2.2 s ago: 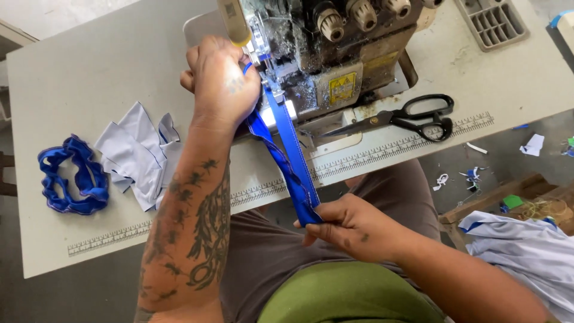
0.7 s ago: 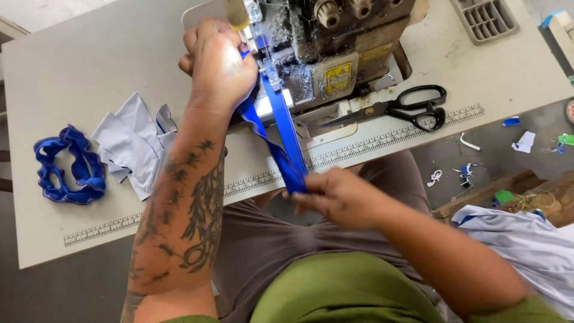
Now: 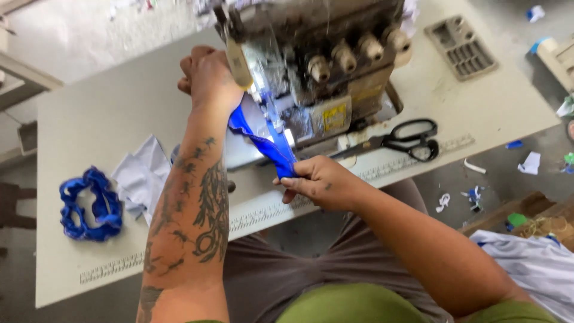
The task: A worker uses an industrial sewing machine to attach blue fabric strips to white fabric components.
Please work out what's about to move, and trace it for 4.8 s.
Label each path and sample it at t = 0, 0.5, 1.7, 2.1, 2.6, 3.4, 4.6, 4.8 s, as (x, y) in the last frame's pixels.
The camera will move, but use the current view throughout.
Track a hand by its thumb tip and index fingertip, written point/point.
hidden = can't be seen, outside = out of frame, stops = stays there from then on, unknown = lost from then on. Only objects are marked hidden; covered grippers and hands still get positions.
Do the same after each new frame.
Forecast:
blue ruffled fabric band: (267, 144) (278, 152) (274, 146) (264, 133) (279, 163) (276, 147) (286, 175) (282, 164)
left hand: (226, 87)/(239, 80) (255, 105)/(245, 95) (226, 100)/(244, 81) (236, 84)/(236, 80) (253, 102)/(250, 97) (222, 89)/(241, 79) (249, 108)/(252, 104) (237, 100)/(246, 79)
right hand: (282, 183)/(276, 188) (288, 208)/(290, 217) (288, 200)/(281, 205) (278, 175)/(273, 184) (297, 224)/(296, 233) (291, 199)/(285, 205) (311, 263)/(300, 267) (304, 240)/(296, 247)

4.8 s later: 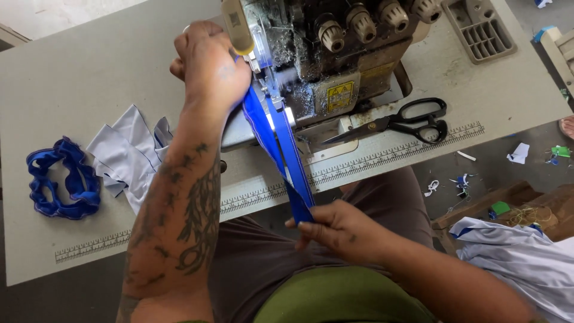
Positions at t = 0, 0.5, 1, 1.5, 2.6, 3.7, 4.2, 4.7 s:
blue ruffled fabric band: (278, 144) (259, 98) (265, 138) (280, 156) (268, 129) (267, 130) (262, 123) (302, 152)
left hand: (230, 69)/(241, 45) (201, 14)/(215, 8) (252, 74)/(246, 70) (241, 71)/(244, 71) (243, 68)/(234, 56) (220, 50)/(237, 44) (222, 65)/(229, 41) (228, 69)/(236, 56)
right hand: (299, 226)/(289, 232) (276, 159)/(266, 164) (286, 197)/(271, 197) (303, 239)/(296, 249) (288, 192)/(281, 200) (292, 197)/(290, 214) (287, 179)/(281, 186) (293, 198)/(286, 202)

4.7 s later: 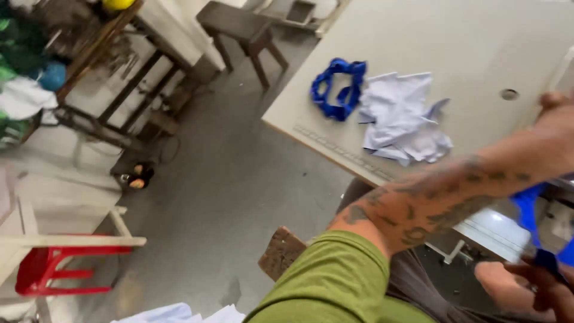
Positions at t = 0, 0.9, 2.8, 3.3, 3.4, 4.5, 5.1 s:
blue ruffled fabric band: (541, 220) (549, 212) outside (573, 140) (572, 141) (336, 84) (328, 85)
left hand: (533, 97)/(555, 91) outside outside outside outside (352, 44)/(352, 27) (389, 105)/(375, 106)
right hand: (494, 244)/(476, 241) (529, 295)/(496, 294) outside outside outside outside outside

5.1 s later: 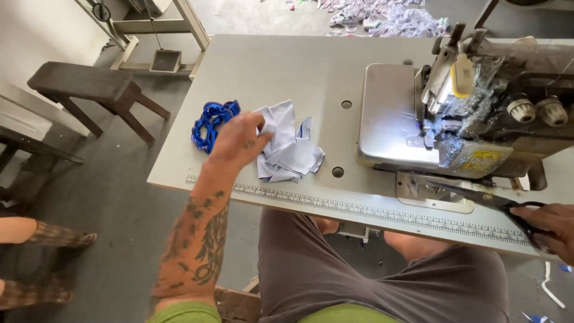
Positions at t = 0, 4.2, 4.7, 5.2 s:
black scissors: (502, 203) (487, 198) stops
blue and white fabric loop: (269, 126) (403, 276) (401, 273) (399, 270)
left hand: (271, 133)/(260, 136) (413, 299)/(416, 296) (395, 259)/(417, 245) (401, 281)/(402, 282)
right hand: (532, 234)/(511, 205) (469, 275)/(449, 260) unknown

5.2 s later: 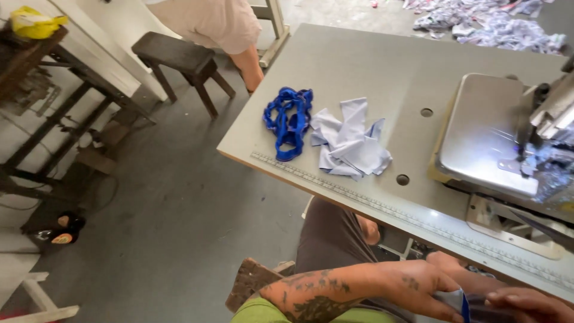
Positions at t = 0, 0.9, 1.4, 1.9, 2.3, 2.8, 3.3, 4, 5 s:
blue and white fabric loop: (456, 303) (484, 288) (496, 295) (492, 308) (487, 320) (486, 312) (502, 311) (481, 287) (468, 286)
left hand: (456, 315)/(455, 316) (479, 310)/(452, 297) outside/(457, 288) (519, 301)/(494, 312) (509, 305)/(492, 315) (489, 297)/(475, 303) (518, 289)/(504, 305) (495, 270)/(480, 281) (480, 274)/(470, 278)
right hand: (523, 320)/(507, 298) (510, 308)/(501, 301) (504, 313)/(497, 314) outside/(538, 314) outside/(519, 319) outside outside (502, 305)/(520, 300) (492, 303)/(486, 307)

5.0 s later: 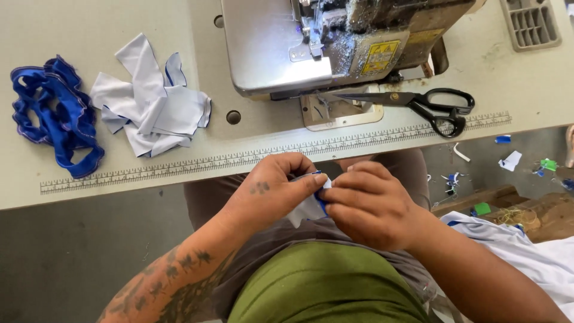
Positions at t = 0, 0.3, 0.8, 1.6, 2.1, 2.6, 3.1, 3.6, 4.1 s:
blue and white fabric loop: (312, 199) (313, 202) (313, 198) (309, 194) (320, 193) (353, 235) (349, 200) (337, 169) (331, 158)
left hand: (321, 178)/(317, 185) (312, 179)/(317, 193) (325, 206)/(316, 193) (286, 193)/(288, 191) (296, 206)/(298, 201) (315, 224)/(327, 221) (310, 202)/(302, 210) (293, 165)/(280, 182) (290, 152)/(277, 154)
right hand: (327, 210)/(327, 214) (325, 193)/(318, 194) (324, 197)/(321, 195) (315, 228)/(331, 192) (336, 199)/(345, 192) (357, 242)/(369, 243) (381, 204)/(381, 209) (385, 168)/(379, 170) (385, 156)/(377, 161)

